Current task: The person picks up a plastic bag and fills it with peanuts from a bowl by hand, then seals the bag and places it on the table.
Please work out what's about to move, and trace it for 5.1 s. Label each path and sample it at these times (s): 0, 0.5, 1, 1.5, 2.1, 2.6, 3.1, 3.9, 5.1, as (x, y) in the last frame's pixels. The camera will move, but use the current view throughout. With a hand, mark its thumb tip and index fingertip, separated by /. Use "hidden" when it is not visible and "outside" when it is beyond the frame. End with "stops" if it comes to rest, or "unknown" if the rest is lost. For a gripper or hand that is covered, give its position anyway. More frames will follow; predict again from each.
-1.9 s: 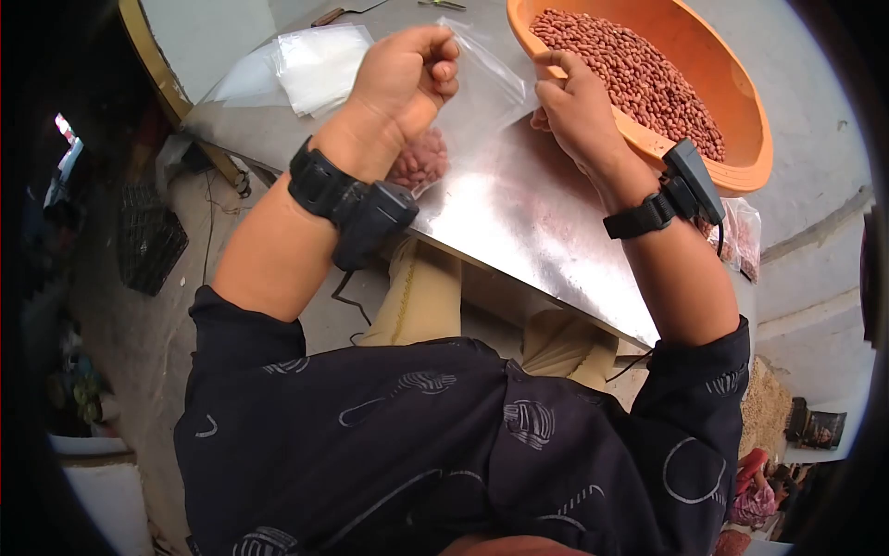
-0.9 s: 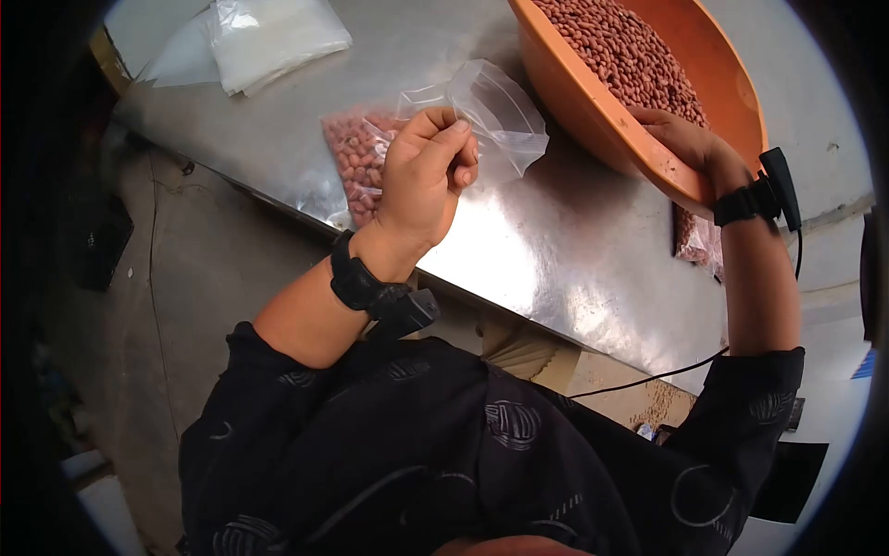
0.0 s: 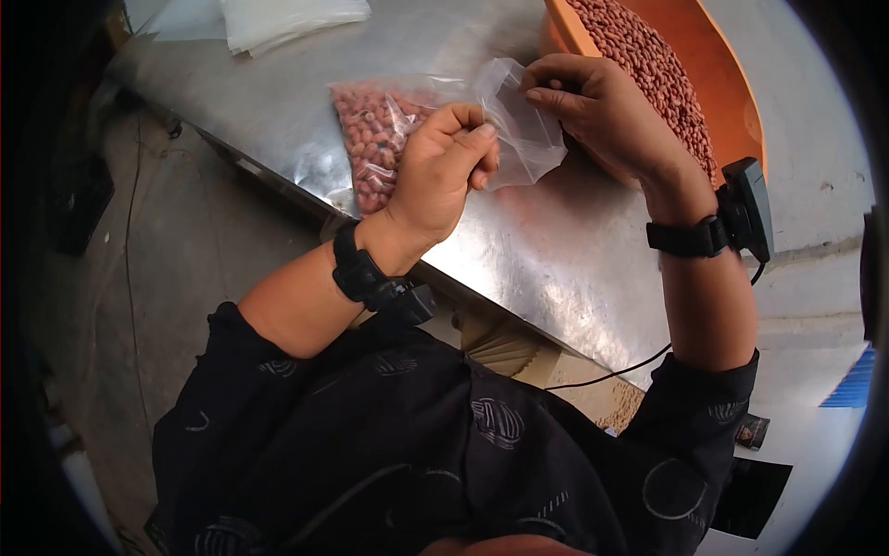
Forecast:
right hand: (536, 92)/(528, 86) (599, 46)/(588, 41) (628, 127)/(611, 119) (633, 53)/(624, 52) (563, 53)/(557, 44) (633, 128)/(616, 120) (647, 80)/(648, 74) (583, 38)/(581, 40) (529, 83)/(533, 79)

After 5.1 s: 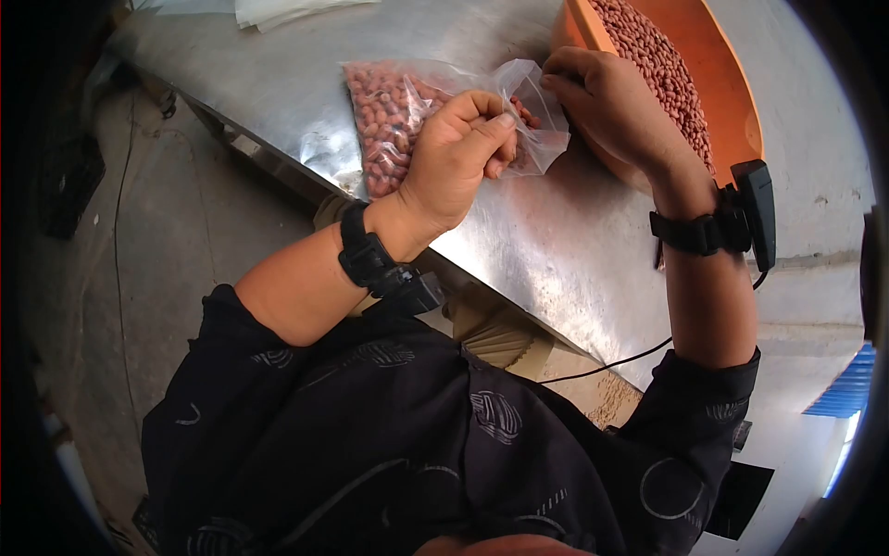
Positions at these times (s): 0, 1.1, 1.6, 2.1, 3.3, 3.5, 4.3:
clear zip bag of peanuts: (422, 114) (419, 111) (417, 115) (422, 118) (470, 143) (477, 139) (637, 213)
left hand: (507, 118)/(512, 119) (506, 115)/(514, 116) (506, 118)/(511, 119) (504, 114)/(509, 119) (509, 58)/(565, 72) (507, 60)/(524, 65) (621, 112)/(630, 94)
right hand: (551, 77)/(553, 73) (656, 136)/(651, 137) (562, 64)/(563, 54) (522, 70)/(524, 67) (542, 187)/(539, 166) (566, 192)/(567, 181) (698, 227)/(717, 208)

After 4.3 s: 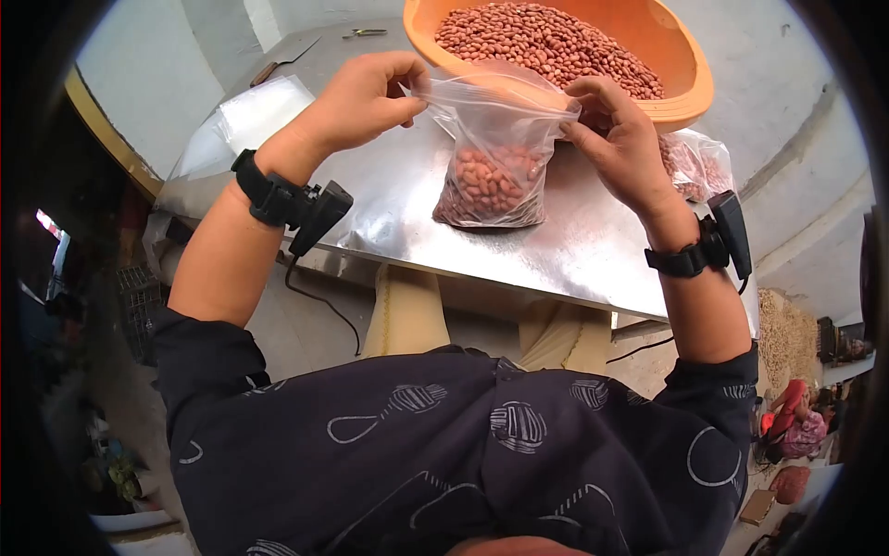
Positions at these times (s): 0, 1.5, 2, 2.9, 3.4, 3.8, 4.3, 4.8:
clear zip bag of peanuts: (493, 153) (487, 169) (481, 158) (483, 155) (498, 178) (508, 184) (497, 175) (495, 170)
left hand: (421, 107)/(425, 91) (408, 101)/(417, 88) (394, 91)/(408, 87) (385, 83)/(395, 81) (547, 107)/(551, 74) (564, 118)/(560, 103) (511, 109)/(504, 95) (442, 101)/(430, 94)
right hand: (567, 124)/(570, 97) (593, 139)/(586, 129) (577, 131)/(570, 110) (591, 111)/(584, 107) (580, 120)/(576, 115) (585, 126)/(585, 121) (587, 124)/(586, 119) (594, 125)/(591, 119)

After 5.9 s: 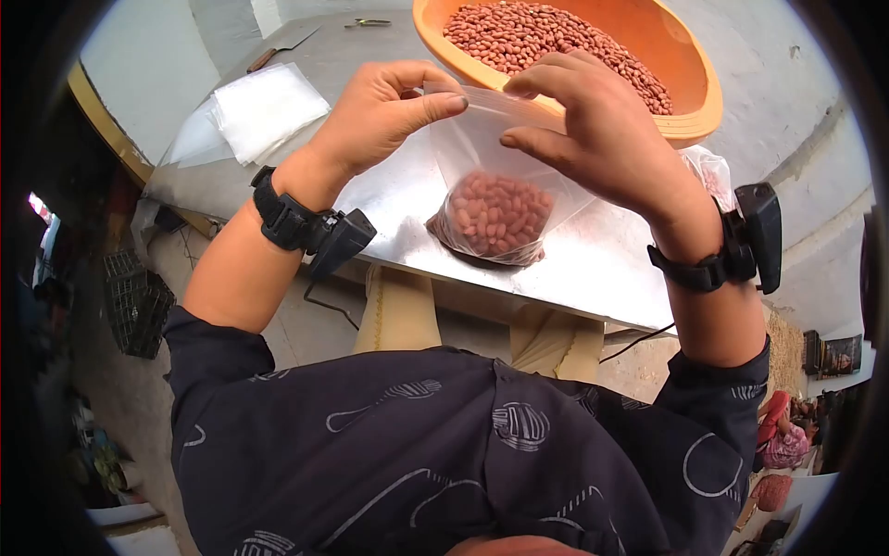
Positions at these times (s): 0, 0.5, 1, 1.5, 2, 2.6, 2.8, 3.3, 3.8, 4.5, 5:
clear zip bag of peanuts: (500, 181) (497, 181) (507, 180) (510, 177) (644, 222) (739, 217) (729, 182) (713, 186) stops
left hand: (456, 107)/(455, 108) (445, 108)/(431, 106) (445, 102)/(427, 102) (480, 254)/(473, 176) (575, 293)/(572, 193) (502, 240)/(508, 204) (503, 237)/(509, 202) (483, 232)/(489, 205) (274, 128)/(262, 114) (267, 132)/(263, 129) (255, 101)/(247, 103)
right hand: (525, 124)/(531, 91) (551, 128)/(561, 122) (632, 159)/(637, 154) (525, 266)/(525, 196) (657, 292)/(637, 238) (759, 227)/(754, 212) (759, 193)/(760, 191) (648, 273)/(651, 247) (636, 276)/(638, 252) (635, 276)/(635, 257) (635, 275)/(634, 258)

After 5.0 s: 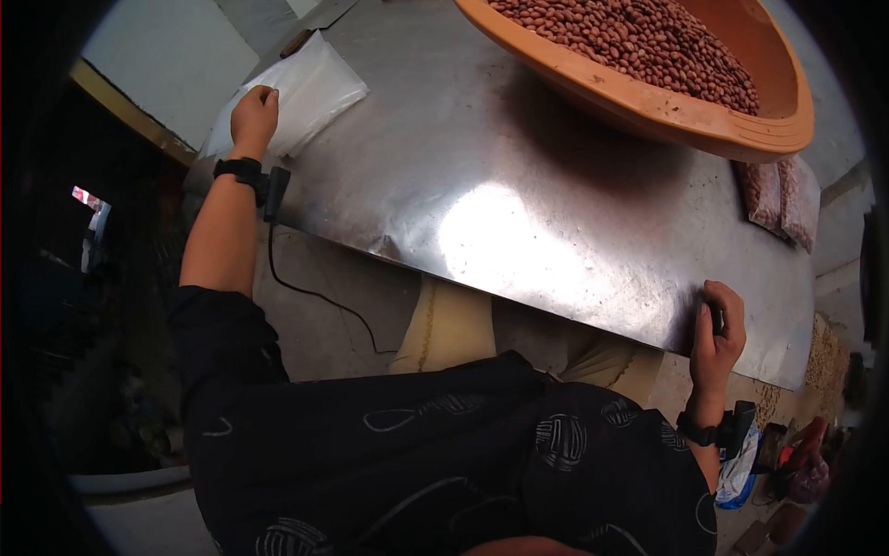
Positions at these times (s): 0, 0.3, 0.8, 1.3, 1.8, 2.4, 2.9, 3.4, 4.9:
clear zip bag: (303, 86) (353, 89) (492, 213) (506, 222) (483, 221) (487, 182) (484, 183) (487, 185) (483, 191)
left hand: (278, 91)/(271, 95) (346, 110)/(350, 100) (557, 277)/(565, 234) (513, 264)/(559, 238) (516, 252)/(542, 245) (513, 214)/(521, 197) (525, 225)/(527, 212) (524, 225)/(518, 214) (528, 227)/(523, 221)
right hand: (709, 310)/(711, 290) (710, 310)/(712, 291) (596, 317)/(566, 281) (605, 283)/(601, 274) (594, 262)/(587, 256) (629, 178)/(612, 155) (728, 83)/(714, 49) (691, 100)/(676, 68) (513, 155)/(510, 152)

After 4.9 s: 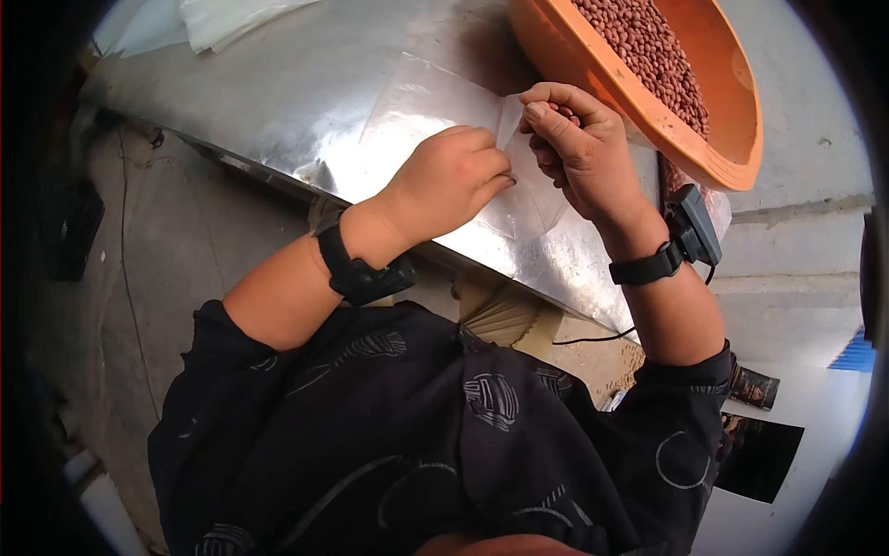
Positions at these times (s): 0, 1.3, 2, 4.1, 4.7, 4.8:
clear zip bag: (458, 132) (464, 117) (461, 114) hidden (459, 121) (457, 121)
left hand: (503, 181)/(500, 174) (497, 164)/(502, 152) (496, 160)/(500, 149) unknown
right hand: (534, 109)/(524, 104) (671, 72)/(668, 50) (644, 105)/(639, 100) (636, 100)/(629, 99) (552, 138)/(544, 119) (531, 139)/(525, 123)

